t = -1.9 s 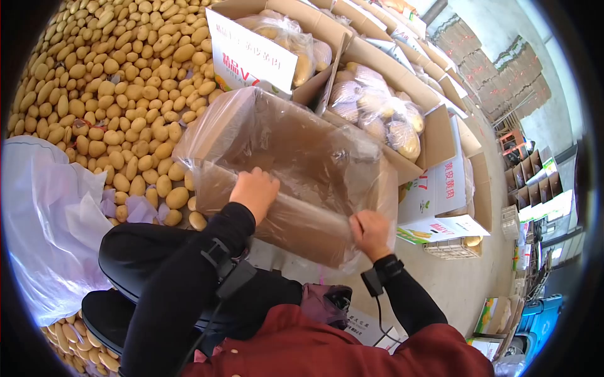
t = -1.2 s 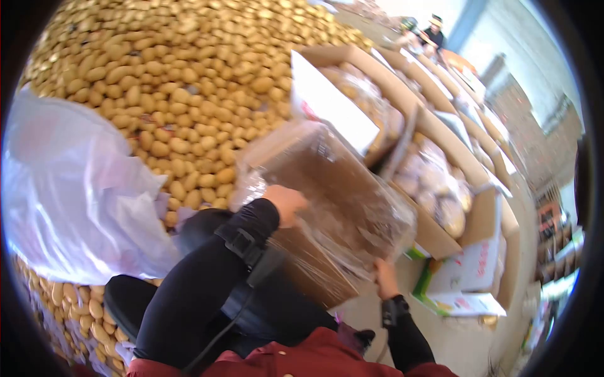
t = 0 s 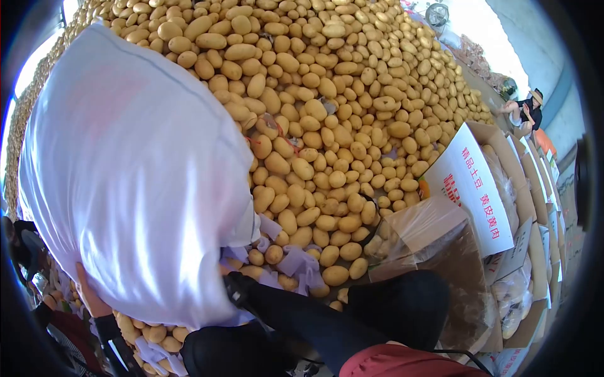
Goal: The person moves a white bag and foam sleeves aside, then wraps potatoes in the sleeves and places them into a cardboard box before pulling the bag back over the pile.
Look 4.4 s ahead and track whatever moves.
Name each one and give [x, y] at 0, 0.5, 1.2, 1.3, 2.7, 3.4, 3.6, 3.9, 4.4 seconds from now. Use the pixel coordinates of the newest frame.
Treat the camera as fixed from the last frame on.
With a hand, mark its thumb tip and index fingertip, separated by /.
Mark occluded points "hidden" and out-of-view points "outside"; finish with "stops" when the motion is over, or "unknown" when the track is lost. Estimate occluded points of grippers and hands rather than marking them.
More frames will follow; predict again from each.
large white woven bag: [137, 179] [141, 157] [260, 73] [293, 117] stops
bunch of foam sleeves: hidden hidden [299, 214] [295, 214] [299, 267] hidden hidden hidden hidden
yellow potato: hidden hidden hidden hidden [329, 263] outside [330, 363] [473, 253] hidden
foam net sleeve: hidden hidden hidden hidden [266, 266] outside [313, 364] [470, 255] hidden
yellow potato: hidden hidden hidden hidden hidden hidden [336, 304] [336, 304] [333, 276]
left hand: [77, 263]/[85, 253] [109, 163]/[101, 117] [171, 142]/[174, 126] [211, 178]/[212, 166] [263, 279]/[264, 272] outside/[281, 371] [303, 376]/[308, 362] [288, 293]/[295, 284] [286, 277]/[286, 275]
right hand: [178, 261]/[181, 243] [135, 148]/[136, 140] [295, 211]/[298, 192] [292, 214]/[296, 188] [331, 260]/[335, 253] [317, 375]/[266, 369] [322, 363]/[332, 328] [481, 258]/[482, 239] [325, 282]/[342, 269]

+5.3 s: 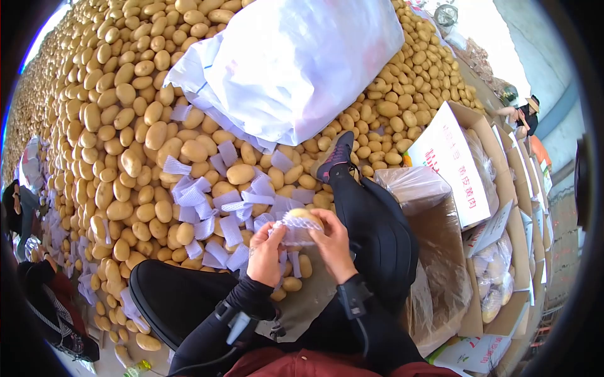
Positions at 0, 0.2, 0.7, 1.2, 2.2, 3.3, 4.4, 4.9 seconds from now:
yellow potato: [303, 222] [310, 251] [448, 224] hidden hidden hidden hidden hidden
foam net sleeve: [294, 231] [300, 248] [448, 226] hidden hidden hidden hidden hidden
yellow potato: hidden hidden hidden [327, 211] [304, 245] hidden hidden hidden
foam net sleeve: hidden hidden [256, 200] [248, 195] [307, 243] hidden hidden hidden
left hand: [283, 227]/[288, 226] [277, 229]/[289, 227] [233, 204]/[231, 191] [237, 191]/[233, 194] [308, 260]/[306, 251] [252, 193]/[252, 190] [235, 200]/[238, 187] [241, 193]/[240, 189]
right hand: [307, 227]/[312, 208] [337, 248]/[334, 223] [460, 210]/[467, 187] [321, 213]/[331, 200] [304, 252]/[312, 221] [315, 192]/[299, 200] [318, 199]/[320, 197] [323, 193]/[323, 194]

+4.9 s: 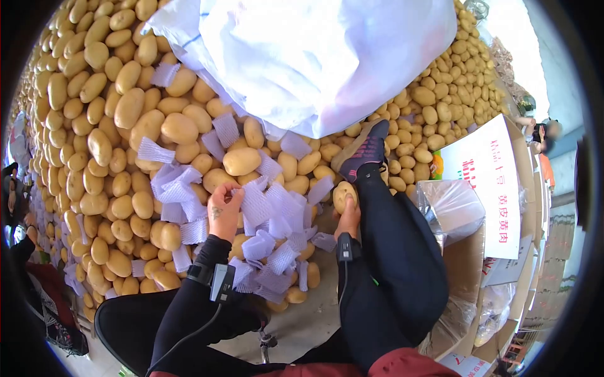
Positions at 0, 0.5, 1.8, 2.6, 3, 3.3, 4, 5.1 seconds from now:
yellow potato: [344, 197] [295, 291] hidden hidden hidden hidden hidden hidden
foam net sleeve: [236, 195] [245, 298] hidden hidden hidden hidden hidden hidden
small yellow potato: hidden hidden [305, 264] [334, 240] hidden hidden hidden hidden
foam net sleeve: hidden hidden [226, 228] [195, 291] [182, 279] [195, 273] [222, 307] hidden
handful of foam sleeves: hidden hidden [258, 280] [258, 280] [261, 225] [269, 267] hidden hidden
foam net sleeve: hidden hidden hidden hidden hidden hidden [190, 298] [204, 257]
left hand: [243, 193]/[241, 187] [234, 280]/[236, 279] [234, 230]/[228, 227] [186, 304]/[192, 295] [175, 294]/[179, 283] [188, 288]/[191, 277] [206, 302]/[224, 303] [208, 261]/[203, 261]
right hand: [346, 194]/[345, 193] [316, 278]/[282, 275] [295, 271]/[309, 259] [311, 267]/[304, 258] [270, 246]/[268, 231] [278, 271]/[281, 265] [271, 282]/[245, 289] [241, 258]/[225, 246]

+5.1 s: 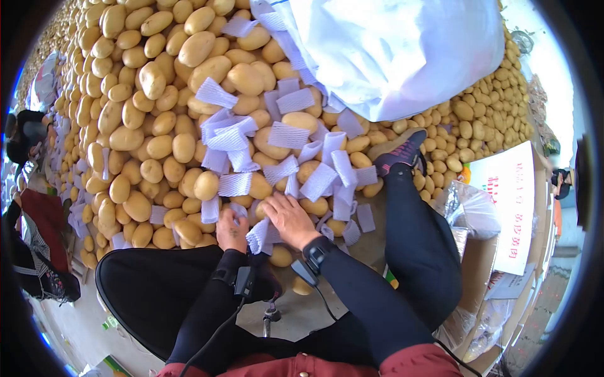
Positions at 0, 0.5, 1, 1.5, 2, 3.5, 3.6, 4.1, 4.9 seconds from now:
yellow potato: [268, 207] [301, 234] [349, 300] hidden hidden hidden hidden hidden hidden
foam net sleeve: [237, 213] [284, 234] [349, 302] hidden hidden hidden hidden hidden hidden
foam net sleeve: hidden hidden [227, 238] [240, 216] [250, 204] hidden hidden hidden hidden
yellow potato: hidden hidden hidden hidden hidden [214, 187] [235, 201] [277, 289] hidden
foam net sleeve: hidden hidden hidden hidden hidden [191, 205] [215, 207] [277, 292] hidden
foam net sleeve: hidden hidden hidden hidden hidden hidden hidden [192, 251] [221, 222]
left hand: [240, 217]/[234, 216] [281, 245]/[279, 233] [306, 271]/[308, 259] [244, 223]/[237, 209] [244, 205]/[241, 204] [186, 205]/[184, 206] [211, 208]/[205, 202] [285, 278]/[290, 276] [218, 220]/[217, 222]
right hand: [278, 219]/[266, 203] [289, 241]/[313, 218] [381, 304]/[374, 269] [300, 212]/[305, 190] [273, 205]/[281, 192] [211, 189]/[217, 170] [231, 199]/[241, 183] [288, 289]/[274, 264] [225, 193]/[212, 183]

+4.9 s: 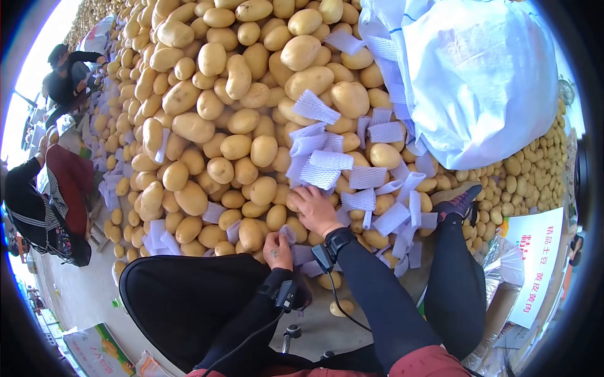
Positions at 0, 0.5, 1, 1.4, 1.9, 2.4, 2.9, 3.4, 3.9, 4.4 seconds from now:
yellow potato: [297, 201] [357, 266] [496, 308] hidden hidden hidden hidden hidden hidden hidden
foam net sleeve: [286, 236] [351, 279] [494, 338] hidden hidden hidden hidden hidden hidden hidden
yellow potato: [250, 235] [250, 235] [250, 235] [250, 235] [358, 232] [374, 300] hidden hidden hidden hidden
foam net sleeve: hidden [304, 266] [303, 255] [307, 247] [311, 234] [369, 307] hidden hidden hidden hidden
yellow potato: hidden hidden hidden hidden hidden hidden hidden [297, 204] [391, 290] hidden
foam net sleeve: [234, 231] [234, 231] [234, 231] [234, 231] [234, 231] [234, 231] [228, 227] [260, 208] [388, 292] hidden
left hand: [282, 233]/[280, 234] [339, 270]/[341, 264] [303, 258]/[295, 255] [320, 257]/[315, 252] [294, 234]/[307, 231] [354, 323]/[373, 308] [241, 234]/[238, 227] [246, 210]/[255, 210] [369, 311]/[373, 288] [276, 192]/[272, 192]
right hand: [301, 209]/[289, 196] [357, 272]/[373, 247] [494, 315]/[513, 298] [268, 255]/[258, 229] [377, 221]/[354, 219] [373, 304]/[388, 282] [378, 214]/[380, 200] [306, 198]/[294, 197] [393, 292]/[410, 268] [381, 251]/[381, 236]

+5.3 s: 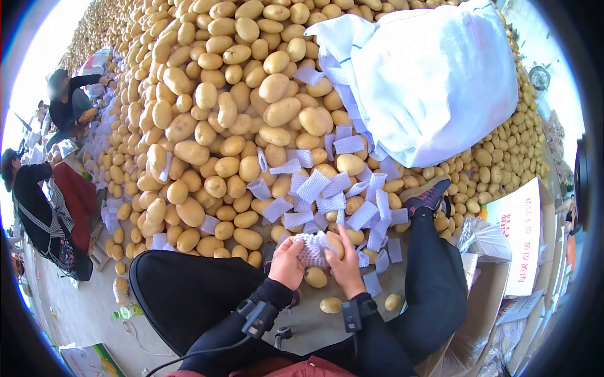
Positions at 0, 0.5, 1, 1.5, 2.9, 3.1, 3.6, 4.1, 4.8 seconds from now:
yellow potato: [330, 247] [485, 251] hidden hidden hidden hidden hidden hidden hidden
foam net sleeve: [312, 249] [484, 253] hidden hidden hidden hidden hidden hidden hidden
yellow potato: [350, 164] [350, 164] [346, 164] [360, 233] hidden hidden hidden hidden hidden
foam net sleeve: [260, 188] [260, 188] [267, 184] [338, 224] hidden hidden hidden hidden hidden
large yellow potato: [315, 121] [315, 121] [315, 121] [315, 121] [357, 205] [345, 248] [355, 262] hidden hidden
foam net sleeve: hidden hidden hidden hidden [323, 207] [324, 235] [352, 258] hidden hidden
yellow potato: hidden hidden hidden hidden [322, 123] [322, 123] [322, 123] [322, 123] [352, 224]
foam net sleeve: [285, 167] [285, 167] [285, 167] [285, 167] [285, 167] [285, 167] [285, 167] [292, 157] [328, 232]
left hand: [301, 240]/[304, 237] [264, 201]/[263, 189] [264, 186]/[262, 182] [335, 224]/[344, 227] [317, 196]/[320, 199] [319, 233]/[320, 227] [356, 281]/[364, 271] [290, 164]/[294, 152] [327, 225]/[326, 221]
right hand: [325, 251]/[342, 226] [490, 258]/[499, 242] [349, 172]/[344, 151] [382, 221]/[351, 227] [372, 201]/[353, 197] [365, 238]/[339, 233] [350, 265]/[362, 246] [402, 204]/[409, 185] [370, 224]/[343, 219]

